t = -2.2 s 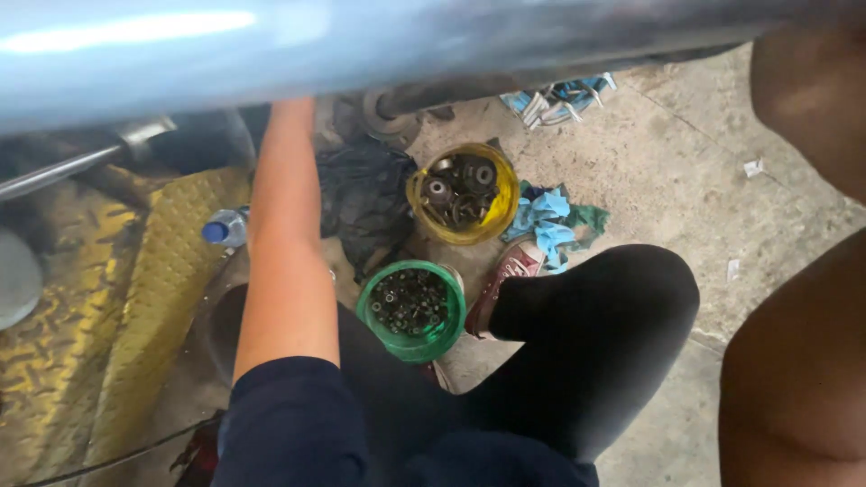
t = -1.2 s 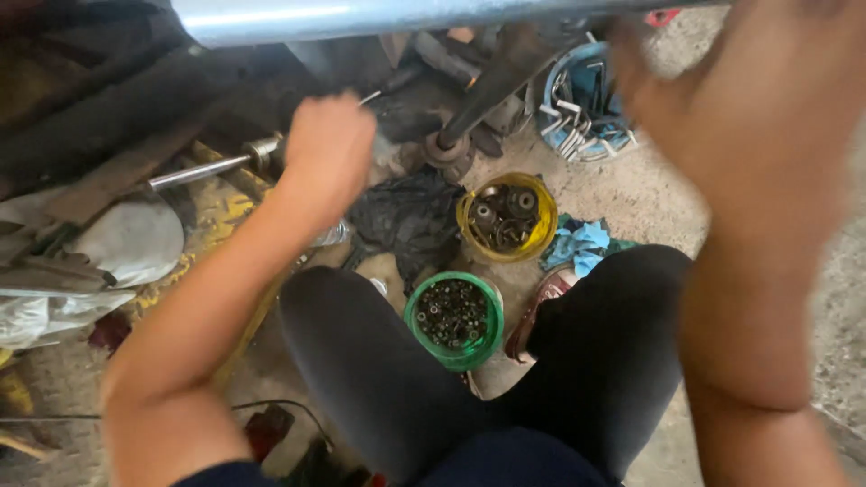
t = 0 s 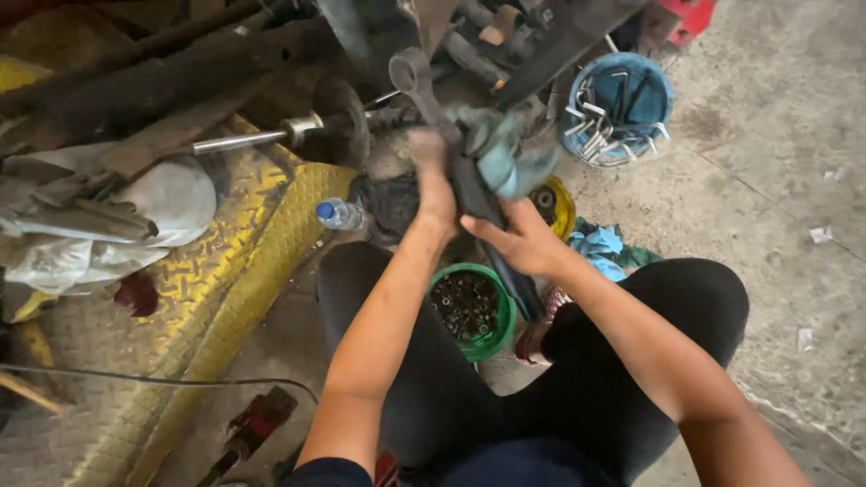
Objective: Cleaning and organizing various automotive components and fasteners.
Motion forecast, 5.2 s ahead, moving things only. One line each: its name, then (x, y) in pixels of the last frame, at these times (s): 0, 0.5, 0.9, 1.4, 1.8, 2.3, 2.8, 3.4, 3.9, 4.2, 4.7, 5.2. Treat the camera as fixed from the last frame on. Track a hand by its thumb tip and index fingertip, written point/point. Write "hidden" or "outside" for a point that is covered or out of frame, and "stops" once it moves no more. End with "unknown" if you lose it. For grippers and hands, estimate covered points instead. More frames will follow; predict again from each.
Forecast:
black shock absorber with ring end: (467, 183) (469, 196) (472, 196) (435, 197) (426, 193) (403, 182) (431, 185) (437, 192) (428, 194) (418, 200) (424, 199) (420, 171)
teal cleaning rag: (506, 152) (495, 155) (485, 127) (584, 135) (409, 184) (512, 256) (491, 259) (483, 218) (479, 223) (476, 227) (513, 191) (425, 226)
left hand: (431, 129)/(472, 128) (459, 148)/(484, 140) (457, 135)/(484, 113) (399, 130)/(434, 72) (363, 114)/(411, 66) (346, 134)/(377, 75) (385, 108)/(437, 100) (381, 114)/(434, 143) (365, 105)/(413, 125) (358, 110)/(410, 130) (369, 105)/(419, 127) (374, 113)/(420, 120)
right hand: (468, 224)/(472, 214) (491, 174)/(499, 138) (500, 175)/(495, 127) (559, 144)/(572, 121) (413, 193)/(384, 131) (487, 276)/(490, 232) (455, 290)/(455, 267) (459, 223)/(456, 234) (468, 245)/(440, 269) (446, 222)/(437, 228) (472, 186)/(479, 182) (419, 235)/(419, 164)

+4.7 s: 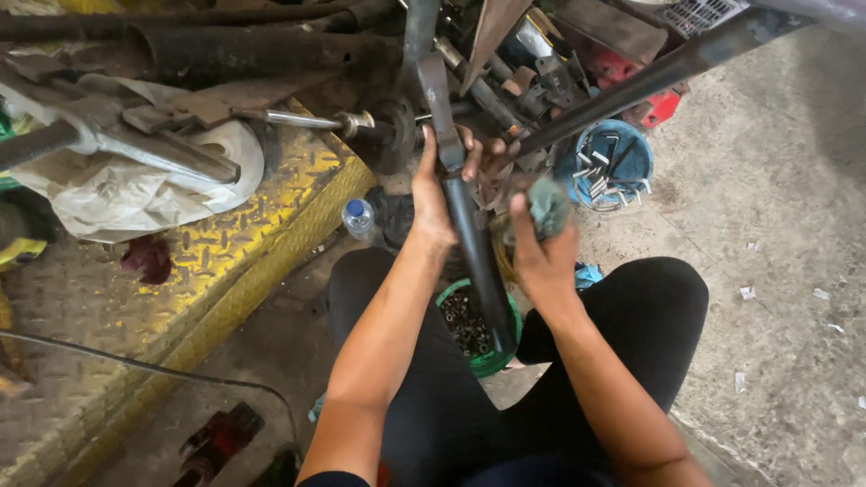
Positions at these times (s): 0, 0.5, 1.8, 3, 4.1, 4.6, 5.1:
black shock absorber with ring end: (461, 210) (454, 188) (452, 177) (435, 181) (433, 186) (400, 194) (431, 194)
teal cleaning rag: (545, 208) (462, 234) (477, 223) (463, 236) (473, 205) (465, 259) (460, 230)
left hand: (423, 122)/(467, 145) (419, 132)/(459, 143) (418, 134)/(443, 136) (410, 152)/(451, 128) (396, 153)/(432, 123) (339, 165)/(371, 123) (405, 162)/(432, 139)
right hand: (511, 201)/(512, 199) (454, 243)/(465, 176) (473, 235)/(477, 167) (459, 242)/(448, 181) (458, 216)/(463, 160) (456, 250)/(436, 229) (446, 235)/(456, 178)

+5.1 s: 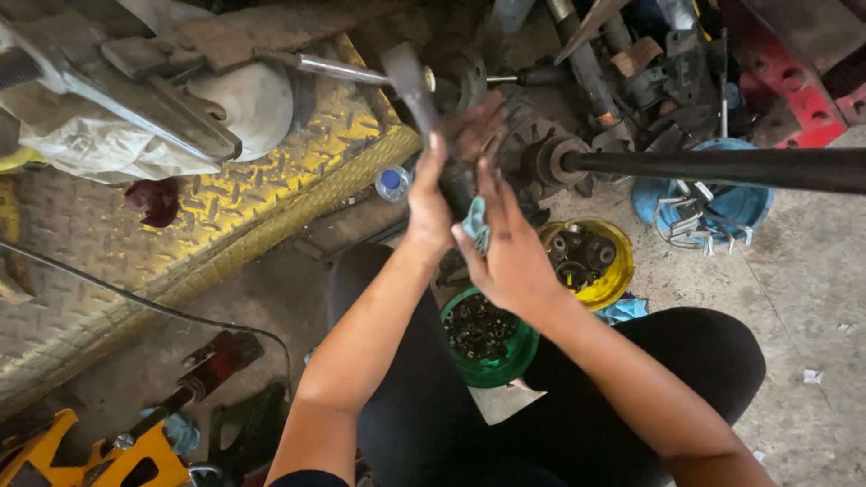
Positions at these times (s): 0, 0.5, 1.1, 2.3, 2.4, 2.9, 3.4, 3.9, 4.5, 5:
black shock absorber with ring end: (455, 179) hidden (568, 209) (572, 222) (576, 236) (654, 237) (724, 151) hidden (511, 115) (522, 96)
teal cleaning rag: (475, 226) (498, 210) (603, 176) (526, 220) (515, 204) (555, 192) (499, 197) (521, 171) (535, 210) (537, 207)
left hand: (433, 137)/(475, 110) (432, 114)/(434, 138) (554, 250)/(557, 227) (541, 241)/(544, 197) (522, 217)/(521, 181) (493, 166)/(477, 154) (503, 98)/(485, 99) (478, 70)/(461, 79) (491, 104)/(486, 111) (492, 84)/(495, 93)
right hand: (458, 227)/(489, 165) (486, 228)/(491, 184) (556, 170)/(565, 170) (567, 174)/(523, 176) (523, 184)/(515, 164) (554, 201)/(537, 137) (480, 208)/(517, 177) (508, 179)/(537, 140) (525, 221)/(545, 188) (528, 216)/(547, 188)

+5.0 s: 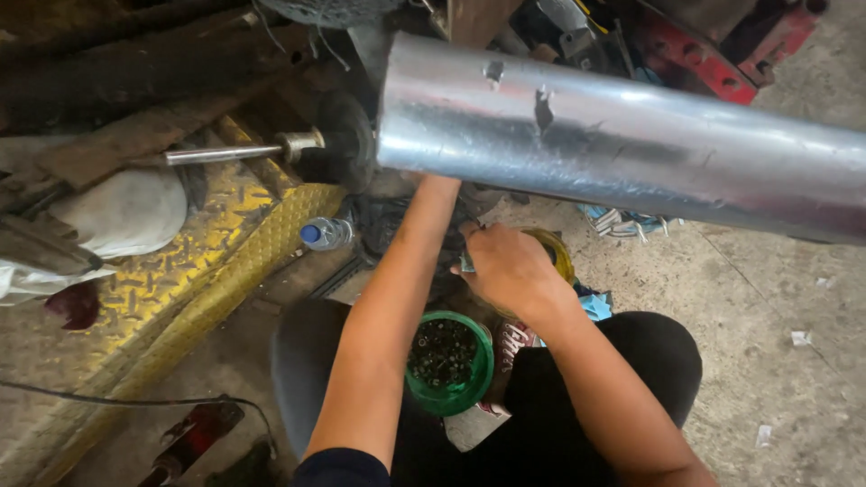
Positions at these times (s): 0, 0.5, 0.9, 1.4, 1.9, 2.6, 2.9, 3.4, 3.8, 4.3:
black shock absorber with ring end: (416, 163) (431, 145) (432, 133) (430, 137) (424, 183) (432, 202) (417, 200) stops
teal cleaning rag: (465, 261) (466, 271) (464, 273) (456, 273) (449, 281) (453, 282) (441, 275) (451, 275) (442, 287) hidden
left hand: (422, 131)/(431, 137) (420, 122)/(421, 139) (419, 103)/(419, 124) (417, 120)/(410, 136) (390, 195)/(403, 187) (406, 211)/(411, 230) (406, 151)/(385, 144) (382, 142)/(370, 139) (378, 138)/(368, 139) (388, 152)/(377, 150)
right hand: (457, 273)/(474, 239) (454, 282)/(471, 246) (451, 282)/(464, 241) (443, 284)/(459, 247) (436, 294)/(446, 252) (438, 293)/(442, 245) (428, 293)/(432, 243) (436, 288)/(439, 234) (428, 298)/(430, 245) (444, 164)/(499, 115)

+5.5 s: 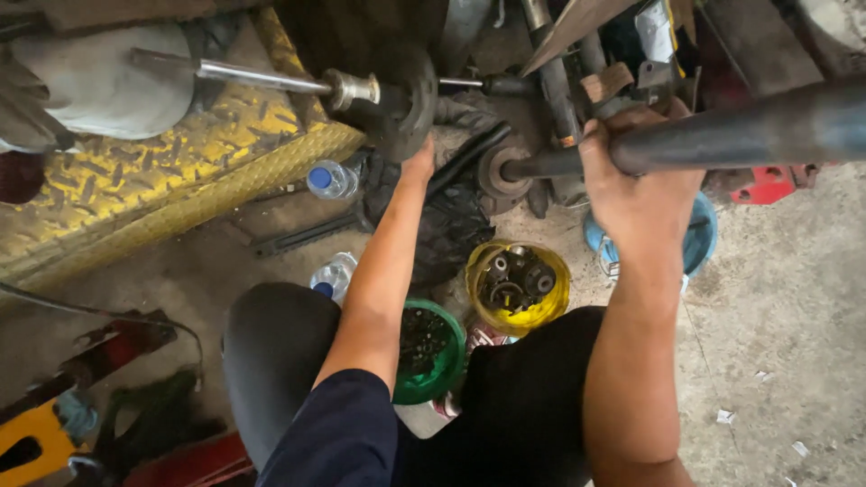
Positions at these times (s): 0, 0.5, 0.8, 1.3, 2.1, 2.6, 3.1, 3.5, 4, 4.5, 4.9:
suspension strut with chrome rod and spring seat: (398, 100) (398, 100) (398, 100) (398, 100) (398, 100) (398, 100) (398, 100) (398, 100) (399, 89) (423, 125) (458, 131)
left hand: (429, 116)/(409, 105) (423, 115)/(405, 107) (462, 123)/(441, 129) (483, 83)/(483, 64) (487, 86)/(485, 76) (485, 91)/(482, 73) (485, 96)/(481, 83) (469, 126)/(453, 104) (243, 50)/(213, 44) (283, 108)/(294, 150) (387, 116)/(401, 171)
right hand: (592, 127)/(611, 138) (567, 130)/(591, 136) (586, 131)/(604, 141) (587, 135)/(604, 138) (562, 157)/(576, 155) (562, 163)/(582, 151) (573, 150)/(588, 152) (582, 160)/(598, 157) (605, 142)/(629, 145) (617, 148)/(638, 146) (608, 138)/(632, 142)

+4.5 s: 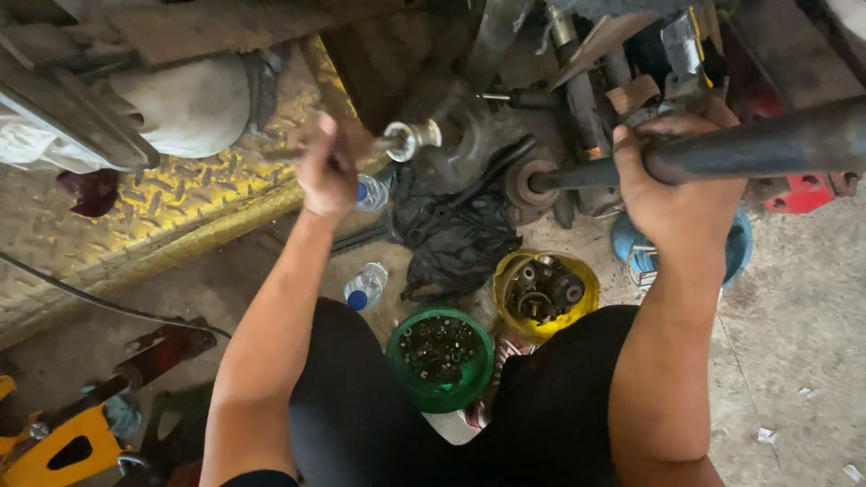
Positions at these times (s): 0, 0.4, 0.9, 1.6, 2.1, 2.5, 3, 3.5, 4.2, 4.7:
black shock absorber with ring end: (471, 187) (471, 187) (471, 187) (471, 187) (471, 187) (471, 187) (471, 187) (471, 187) (487, 172) (520, 154)
teal cleaning rag: hidden hidden hidden (559, 186) (504, 174) (489, 163) (498, 188) (458, 220) (461, 220) (486, 203)
suspension strut with chrome rod and spring seat: (444, 133) (478, 137) (484, 144) (471, 144) (427, 132) (426, 114) stops
left hand: (323, 118)/(331, 156) (416, 122)/(428, 173) (443, 113)/(452, 117) (419, 127)/(422, 158) (282, 66)/(304, 88) (273, 59)/(263, 47) (468, 213)/(461, 192) (438, 231)/(428, 209) (453, 218)/(455, 201) (465, 183)/(483, 177)
right hand: (630, 147)/(649, 144) (621, 138)/(644, 141) (597, 148)/(639, 133) (530, 136)/(539, 109) (468, 144)/(483, 114) (460, 165)/(474, 138) (480, 203)/(491, 170) (453, 231)/(458, 208) (466, 230)/(462, 192) (497, 216)/(494, 163)

